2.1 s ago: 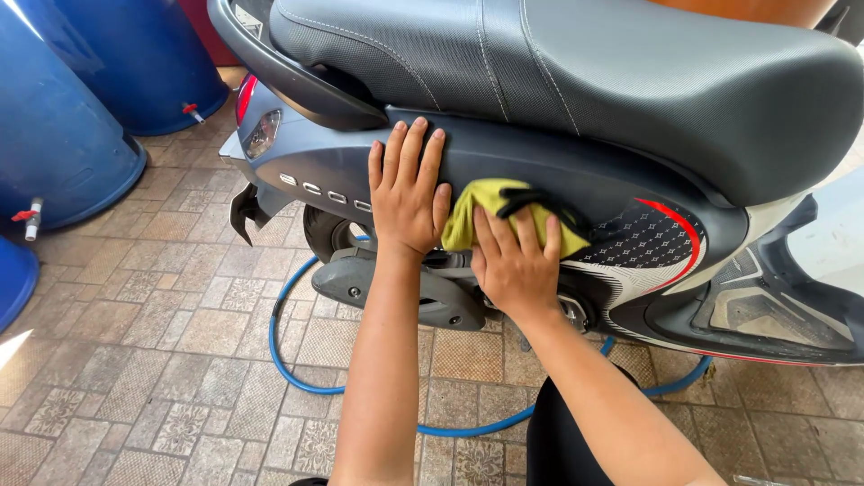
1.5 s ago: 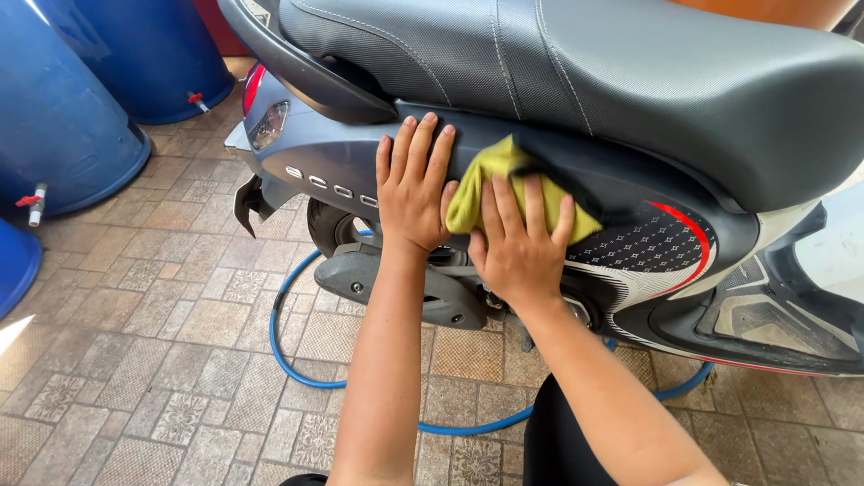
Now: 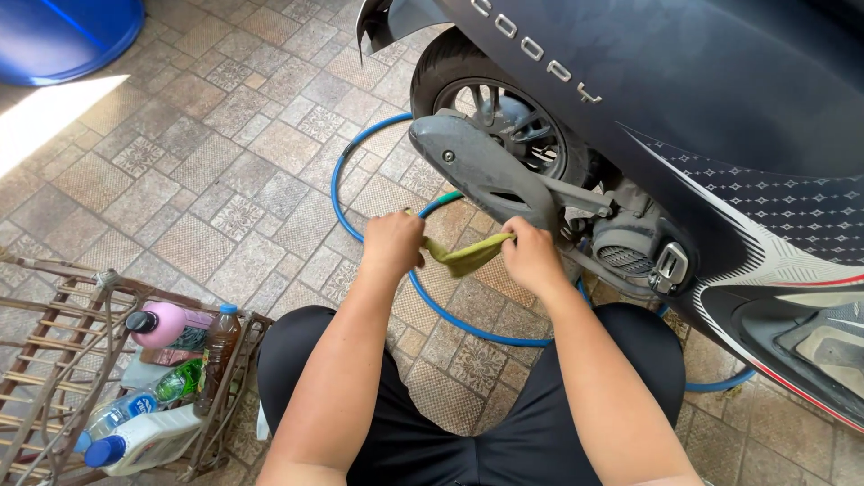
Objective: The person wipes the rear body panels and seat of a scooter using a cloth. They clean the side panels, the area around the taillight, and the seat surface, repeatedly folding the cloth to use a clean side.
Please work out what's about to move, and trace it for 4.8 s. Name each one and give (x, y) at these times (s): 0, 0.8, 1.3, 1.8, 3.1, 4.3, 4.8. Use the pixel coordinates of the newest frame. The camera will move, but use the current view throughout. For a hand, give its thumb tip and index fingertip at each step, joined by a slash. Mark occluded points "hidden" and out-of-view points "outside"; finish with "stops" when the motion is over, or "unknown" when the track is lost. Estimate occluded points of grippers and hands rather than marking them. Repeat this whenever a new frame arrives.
yellow and gray microfiber cloth: (466, 254) (496, 266) (473, 254) (468, 239) (462, 232) (466, 255) (472, 257)
left hand: (418, 257)/(415, 242) (483, 275)/(475, 263) (449, 221)/(452, 214) (419, 213)/(407, 212) (379, 196)/(383, 191) (468, 243)/(470, 220) (439, 234)/(441, 226)
right hand: (506, 244)/(499, 239) (498, 237)/(503, 229) (500, 250)/(500, 225) (528, 237)/(524, 230) (539, 220)/(532, 212) (487, 244)/(486, 230) (504, 231)/(514, 223)

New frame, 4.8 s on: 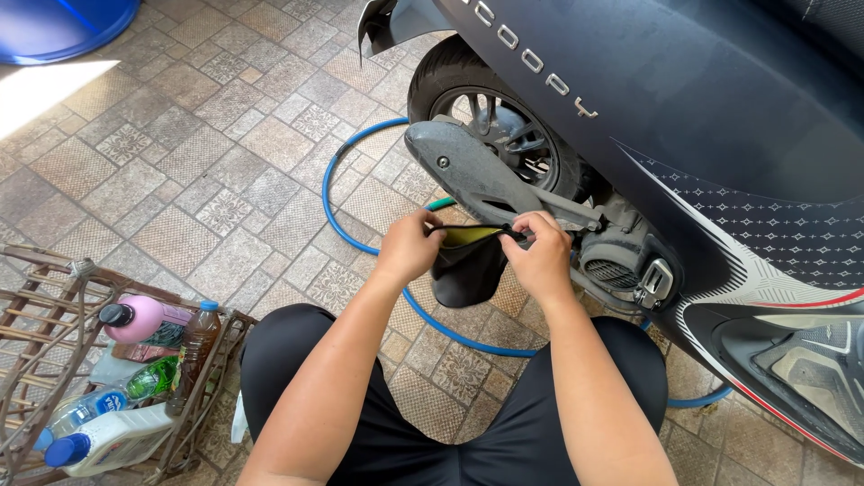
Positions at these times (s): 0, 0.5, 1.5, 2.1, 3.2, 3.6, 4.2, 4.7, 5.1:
yellow and gray microfiber cloth: (468, 263) (461, 252) (466, 262) (485, 257) (488, 227) (486, 227) (479, 230) (470, 219) (468, 216)
left hand: (438, 238)/(439, 230) (426, 220)/(435, 212) (459, 241)/(466, 213) (459, 254)/(458, 242) (411, 205)/(406, 181) (396, 202)/(399, 184) (409, 210)/(401, 203) (399, 199)/(396, 193) (401, 198)/(391, 192)
right hand: (503, 239)/(514, 233) (497, 246)/(503, 237) (483, 249)/(480, 239) (503, 228)/(500, 225) (574, 203)/(567, 214) (569, 203)/(564, 213) (561, 211)/(556, 212) (545, 216)/(548, 213) (538, 214)/(538, 216)

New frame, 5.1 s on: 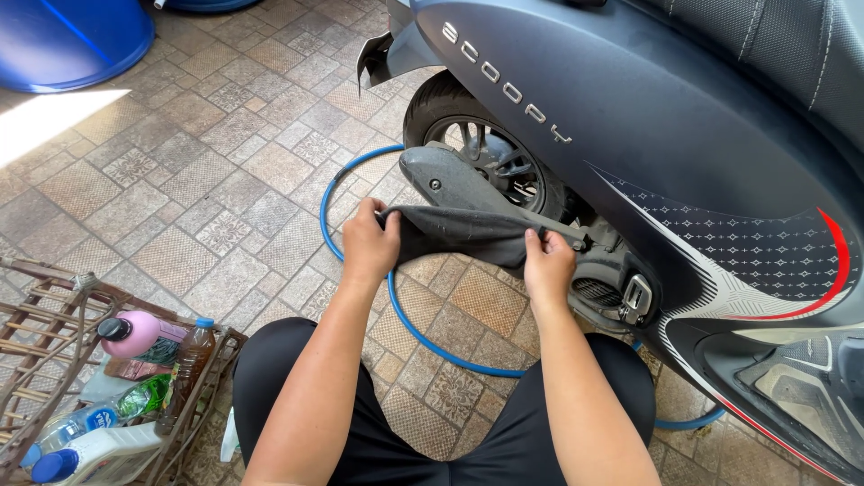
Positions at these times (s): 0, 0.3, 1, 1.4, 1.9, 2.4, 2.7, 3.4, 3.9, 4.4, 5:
yellow and gray microfiber cloth: (463, 235) (470, 287) (456, 287) (470, 259) (561, 234) (667, 197) (634, 69) (596, 60) (521, 52) (604, 100) (499, 10)
left hand: (400, 217)/(391, 212) (446, 272)/(458, 256) (456, 263)/(450, 251) (446, 256)/(435, 244) (460, 241)/(452, 216) (506, 103)/(490, 57) (502, 81)/(475, 23) (483, 60)/(455, 6) (450, 47)/(410, 8) (447, 50)/(414, 8) (437, 53)/(406, 12)
right hand: (529, 234)/(530, 236) (482, 254)/(485, 251) (466, 276)/(463, 253) (502, 252)/(504, 240) (581, 237)/(586, 221) (599, 199)/(638, 162) (568, 104)/(597, 36) (537, 91)/(565, 19) (482, 91)/(477, 32) (543, 127)/(566, 70) (465, 51)/outside

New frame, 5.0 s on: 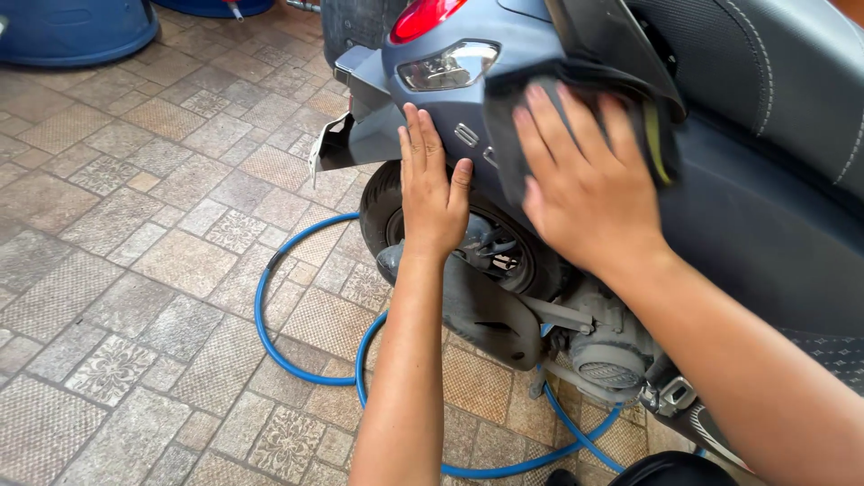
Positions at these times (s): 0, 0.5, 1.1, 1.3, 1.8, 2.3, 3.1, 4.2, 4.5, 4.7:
yellow and gray microfiber cloth: (581, 135) (456, 57) (502, 88) (468, 65) (606, 186) (740, 196) (624, 192) (615, 235) (680, 239) (724, 200)
left hand: (466, 158)/(424, 113) (456, 154)/(426, 111) (439, 166)/(415, 107) (412, 163)/(398, 109) (486, 160)/(453, 104) (499, 153)/(459, 97) (466, 150)/(454, 98) (482, 166)/(491, 97) (562, 196)/(595, 125) (617, 213)/(622, 139)
right hand: (528, 173)/(523, 103) (426, 94)/(415, 49) (465, 139)/(449, 82) (437, 117)/(422, 66) (557, 220)/(549, 167) (668, 207)/(720, 159) (574, 214)/(557, 168) (569, 246)/(563, 203) (619, 245)/(631, 198) (650, 215)/(689, 155)

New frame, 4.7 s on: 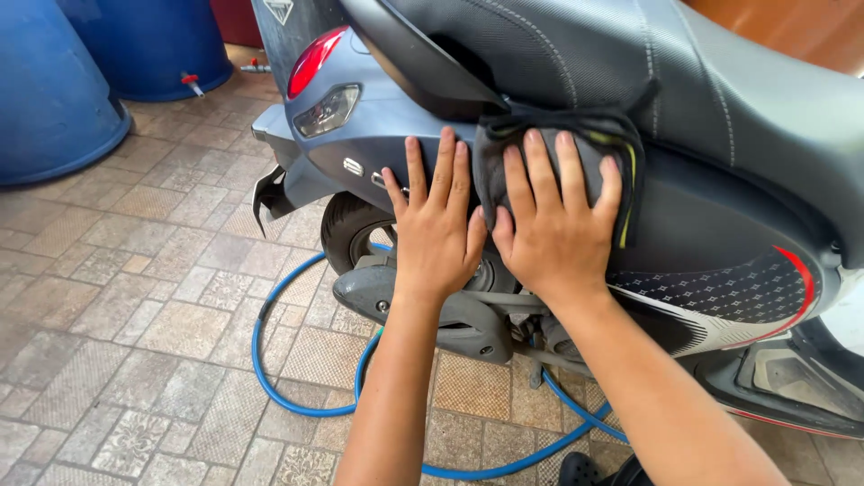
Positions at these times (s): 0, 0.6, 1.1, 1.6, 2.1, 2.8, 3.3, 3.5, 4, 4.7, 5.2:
yellow and gray microfiber cloth: (558, 175) (575, 164) (710, 227) (822, 287) (813, 311) (781, 303) (813, 308) (733, 303) (724, 283) (709, 285) (747, 254)
left hand: (486, 207)/(465, 144) (496, 211)/(468, 148) (543, 226)/(554, 173) (728, 255)/(751, 201) (747, 269)/(763, 210) (759, 260)/(742, 198) (732, 260)/(728, 193) (723, 254)/(727, 190) (700, 246)/(730, 187) (686, 244)/(730, 189) (680, 241)/(729, 188)
right hand: (504, 204)/(515, 145) (520, 195)/(532, 128) (645, 224)/(690, 171) (787, 282)/(837, 255) (788, 315)/(823, 299) (756, 283)/(783, 263) (774, 309)/(819, 279) (675, 306)/(703, 273) (668, 288)/(708, 247) (654, 295)/(679, 250) (686, 269)/(709, 214)

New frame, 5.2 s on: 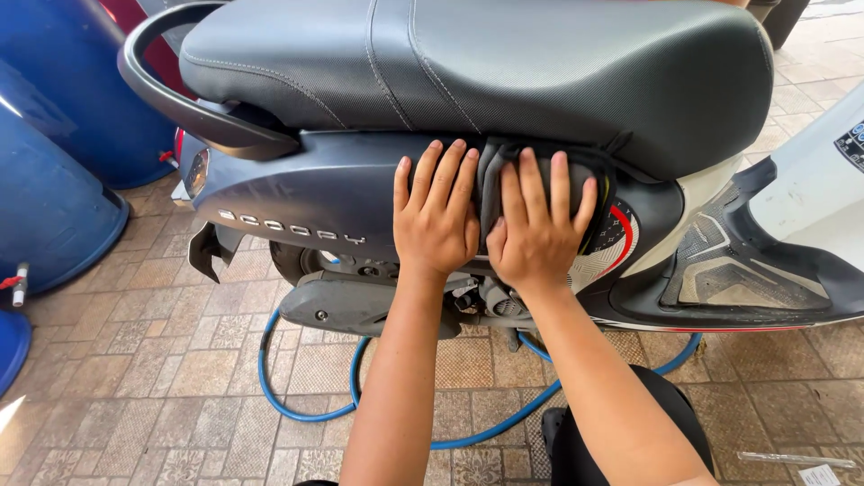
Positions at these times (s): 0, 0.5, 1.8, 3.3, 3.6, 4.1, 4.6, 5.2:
yellow and gray microfiber cloth: (543, 192) (541, 206) (531, 227) (567, 201) (527, 256) (547, 200) (495, 217) (482, 224)
left hand: (462, 199)/(476, 146) (461, 198)/(474, 146) (460, 198)/(476, 145) (468, 201)/(478, 148) (468, 201)/(478, 148) (449, 208)/(439, 157) (422, 215)/(414, 159) (405, 213)/(392, 155)
right hand: (501, 219)/(499, 167) (493, 234)/(497, 186) (496, 242)/(491, 201) (511, 224)/(528, 171) (486, 256)/(497, 217) (497, 223)/(513, 168) (450, 230)/(452, 181) (441, 239)/(436, 194)

